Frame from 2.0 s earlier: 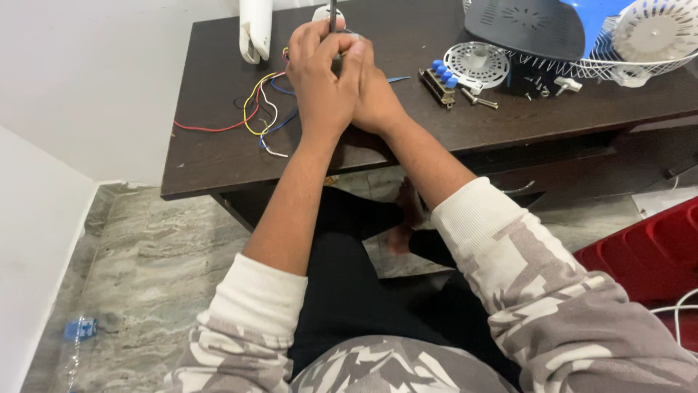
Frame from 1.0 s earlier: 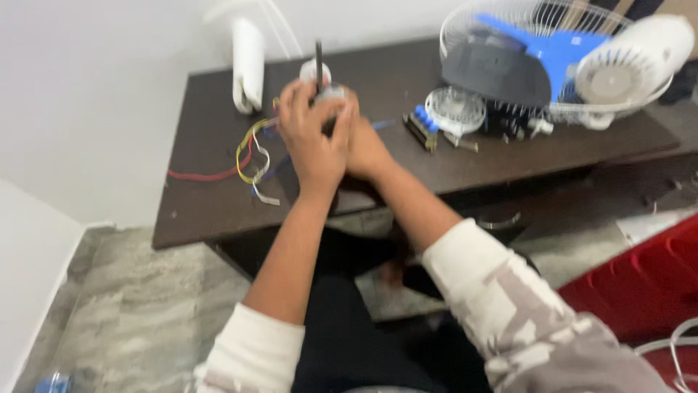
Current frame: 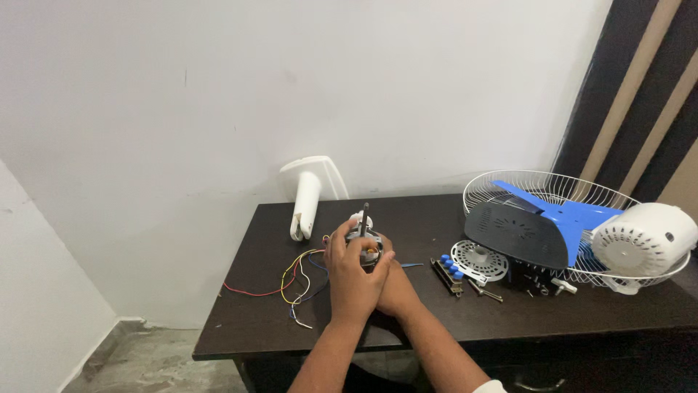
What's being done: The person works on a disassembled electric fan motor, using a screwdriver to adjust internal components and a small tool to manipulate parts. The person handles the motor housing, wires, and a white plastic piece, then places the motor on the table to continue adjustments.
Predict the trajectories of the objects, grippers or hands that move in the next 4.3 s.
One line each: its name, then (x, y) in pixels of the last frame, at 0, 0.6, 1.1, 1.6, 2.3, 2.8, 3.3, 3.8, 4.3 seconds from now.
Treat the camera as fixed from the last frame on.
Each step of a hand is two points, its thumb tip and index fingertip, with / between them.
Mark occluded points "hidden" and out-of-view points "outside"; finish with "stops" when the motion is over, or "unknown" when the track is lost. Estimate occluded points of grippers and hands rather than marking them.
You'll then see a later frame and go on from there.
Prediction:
left hand: (390, 257)/(375, 250) (381, 257)/(377, 252) (366, 245)/(355, 221) (360, 245)/(356, 229) (355, 241)/(355, 227) (357, 242)/(357, 228) (358, 241)/(360, 228) (361, 243)/(358, 228) (361, 243)/(354, 225)
right hand: (351, 275)/(363, 240) (352, 272)/(366, 236) (348, 283)/(371, 232) (387, 255)/(389, 230) (382, 252)/(391, 253) (387, 242)/(383, 246) (380, 257)/(388, 261) (389, 251)/(391, 256) (384, 257)/(390, 262)

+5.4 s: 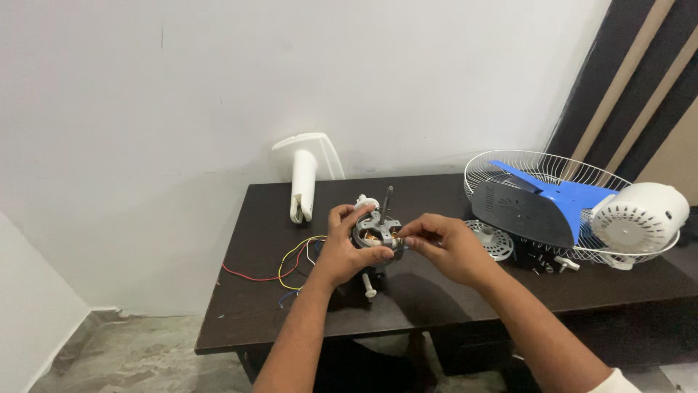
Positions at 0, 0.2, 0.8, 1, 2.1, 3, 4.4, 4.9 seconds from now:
grey metal fan motor with shaft and wires: (377, 236) (383, 239) (383, 235) (382, 234) (373, 265) (380, 231) (375, 235) (373, 236)
left hand: (392, 260)/(373, 207) (395, 271)/(376, 210) (395, 265)/(376, 211) (393, 265)/(376, 212) (391, 287)/(375, 225) (390, 249)/(373, 215) (383, 246)/(368, 207) (379, 245)/(363, 208)
right hand: (408, 240)/(406, 235) (403, 241)/(417, 241) (410, 237)/(413, 238) (407, 243)/(416, 243) (393, 266)/(400, 262) (408, 243)/(415, 238) (543, 248)/(533, 247) (445, 269)/(432, 249)

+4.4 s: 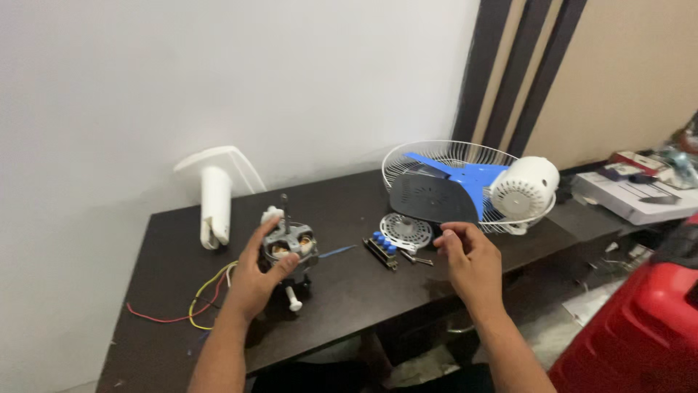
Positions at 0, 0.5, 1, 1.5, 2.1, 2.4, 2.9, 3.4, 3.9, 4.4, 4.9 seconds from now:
grey metal fan motor with shaft and wires: (290, 247) (287, 249) (287, 239) (292, 248) (297, 245) (301, 241) (313, 242) (360, 275) (354, 278) (351, 276) (346, 270)
thin blue blade tool: (336, 251) (335, 250) (342, 273) (366, 287) (354, 248) (348, 227) (395, 308) (398, 333) (386, 308) (382, 303) (380, 296)
left hand: (299, 258)/(279, 217) (293, 257)/(273, 220) (295, 254)/(278, 219) (297, 255)/(282, 221) (298, 267)/(291, 229) (298, 259)/(309, 227) (318, 260)/(321, 229) (374, 278)/(375, 261) (372, 276)/(369, 264) (366, 272)/(363, 263) (361, 264)/(357, 255)
right hand: (450, 232)/(442, 232) (367, 267)/(353, 249) (378, 310)/(356, 285) (395, 321)/(372, 304) (390, 303)/(388, 295) (364, 239)/(359, 230) (421, 321)/(417, 319) (422, 345)/(415, 335) (395, 315)/(396, 312) (401, 296)/(391, 302) (391, 301)/(385, 289)

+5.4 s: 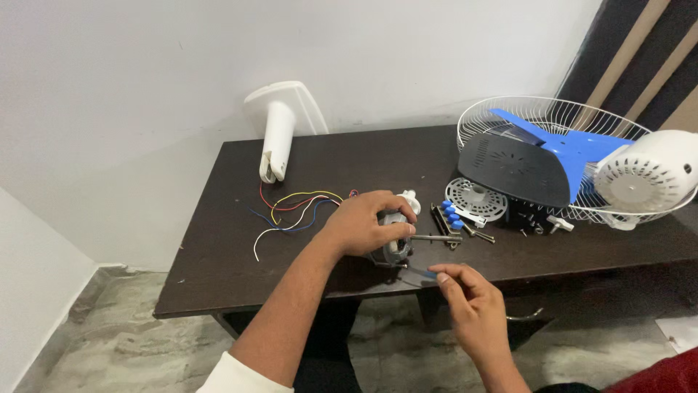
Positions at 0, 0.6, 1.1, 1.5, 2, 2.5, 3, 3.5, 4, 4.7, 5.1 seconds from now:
thin blue blade tool: (423, 273) (422, 269) (422, 265) (424, 269) (432, 273) (423, 265) (424, 266) (427, 264) (442, 258) stops
left hand: (409, 232)/(409, 220) (412, 231)/(411, 217) (412, 231)/(410, 220) (412, 234)/(410, 221) (412, 233)/(411, 220) (413, 233)/(411, 221) (412, 230)/(410, 218) (414, 229)/(410, 217) (414, 222)/(410, 214) (421, 228)/(415, 213) (417, 220)/(413, 210)
right hand: (443, 279)/(434, 275) (443, 272)/(431, 265) (442, 269)/(431, 262) (444, 271)/(433, 266) (432, 282)/(432, 268) (431, 270)/(428, 261) (424, 268)/(423, 263) (422, 259)/(425, 259) (424, 252)/(427, 254) (418, 249)/(417, 263) (430, 258)/(426, 256)

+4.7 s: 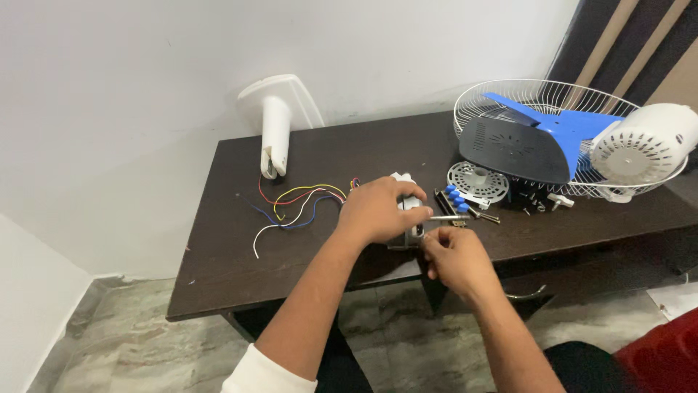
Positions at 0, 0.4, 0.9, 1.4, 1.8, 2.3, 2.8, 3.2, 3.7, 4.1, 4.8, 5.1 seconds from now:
grey metal fan motor with shaft and wires: (401, 221) (399, 218) (389, 216) (387, 217) (387, 217) (389, 218) (386, 217) (387, 220) stops
thin blue blade tool: (449, 248) (449, 250) hidden hidden hidden hidden hidden hidden hidden hidden (420, 236) (420, 236)
left hand: (427, 216)/(419, 202) (422, 208)/(416, 199) (414, 207)/(410, 203) stops
right hand: (423, 238)/(423, 252) (436, 245)/(432, 244) (422, 237)/(417, 228) (412, 246)/(413, 240) (411, 246)/(415, 243) stops

